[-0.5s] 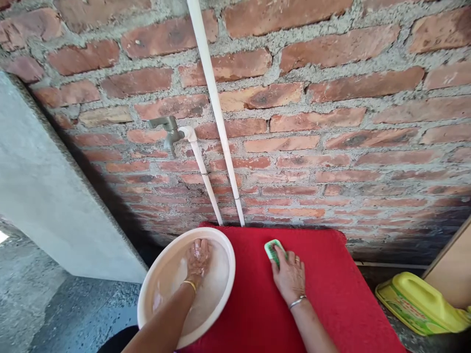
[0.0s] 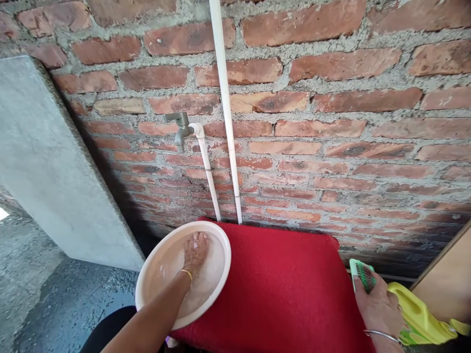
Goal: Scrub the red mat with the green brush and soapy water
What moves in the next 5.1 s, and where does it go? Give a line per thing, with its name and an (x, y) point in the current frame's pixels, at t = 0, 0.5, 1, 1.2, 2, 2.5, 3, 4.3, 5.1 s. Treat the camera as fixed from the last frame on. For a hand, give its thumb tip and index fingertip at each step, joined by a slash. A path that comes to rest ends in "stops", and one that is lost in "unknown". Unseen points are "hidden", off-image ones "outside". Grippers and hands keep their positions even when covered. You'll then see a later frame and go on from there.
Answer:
green scrub brush: (260, 261) (250, 270) (268, 272) (291, 273) (314, 283) (265, 298) (330, 299) hidden (285, 270)

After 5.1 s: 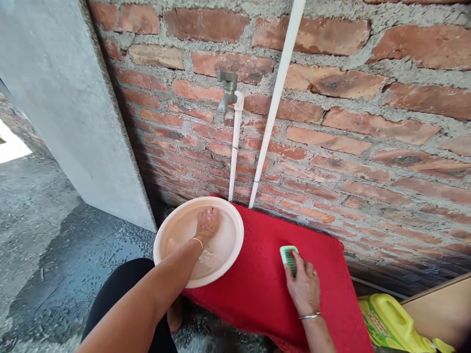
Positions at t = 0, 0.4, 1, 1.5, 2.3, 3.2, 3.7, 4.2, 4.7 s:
green scrub brush: (290, 261) (271, 243) (247, 221) (320, 239) (247, 228) (246, 237) (246, 243) (295, 257) (335, 277)

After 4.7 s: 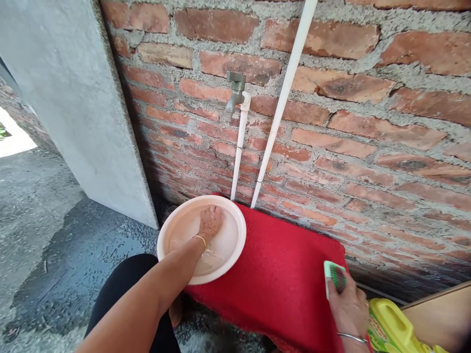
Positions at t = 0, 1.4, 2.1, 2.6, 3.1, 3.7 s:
green scrub brush: (336, 279) (331, 293) (273, 284) (306, 298) (319, 307) (296, 282)
right hand: (322, 273)/(333, 267) (327, 292)/(340, 283) (270, 289)/(274, 273) (304, 300)/(312, 287) (317, 309)/(323, 295) (295, 285)/(302, 271)

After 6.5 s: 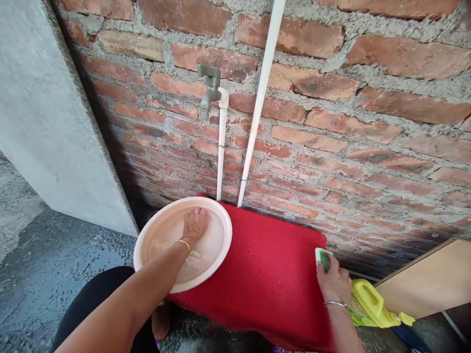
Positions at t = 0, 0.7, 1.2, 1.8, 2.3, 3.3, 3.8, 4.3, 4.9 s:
green scrub brush: (324, 261) (235, 230) (300, 242) (258, 226) (263, 219) (236, 245) (290, 263) (261, 273) (219, 287)
right hand: (321, 260)/(331, 255) (234, 236)/(233, 223) (298, 243)/(304, 235) (259, 228)/(262, 219) (263, 222)/(265, 214) (235, 248)/(238, 235) (288, 264)/(294, 254) unknown

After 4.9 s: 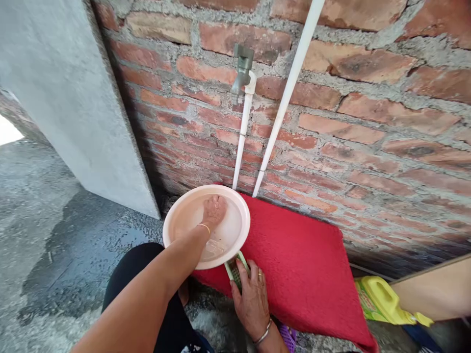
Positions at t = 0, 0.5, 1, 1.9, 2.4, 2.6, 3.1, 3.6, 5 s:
green scrub brush: (237, 270) (334, 306) (317, 287) (292, 259) (366, 298) (301, 256) (257, 232) (350, 270) (347, 249)
right hand: (236, 280)/(237, 260) (329, 307)/(340, 293) unknown

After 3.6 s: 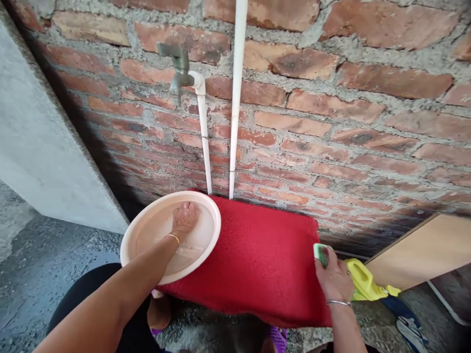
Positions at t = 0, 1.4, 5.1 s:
green scrub brush: (322, 256) (320, 236) (335, 282)
right hand: (319, 255)/(327, 246) (317, 238)/(324, 230) (335, 276)/(338, 273)

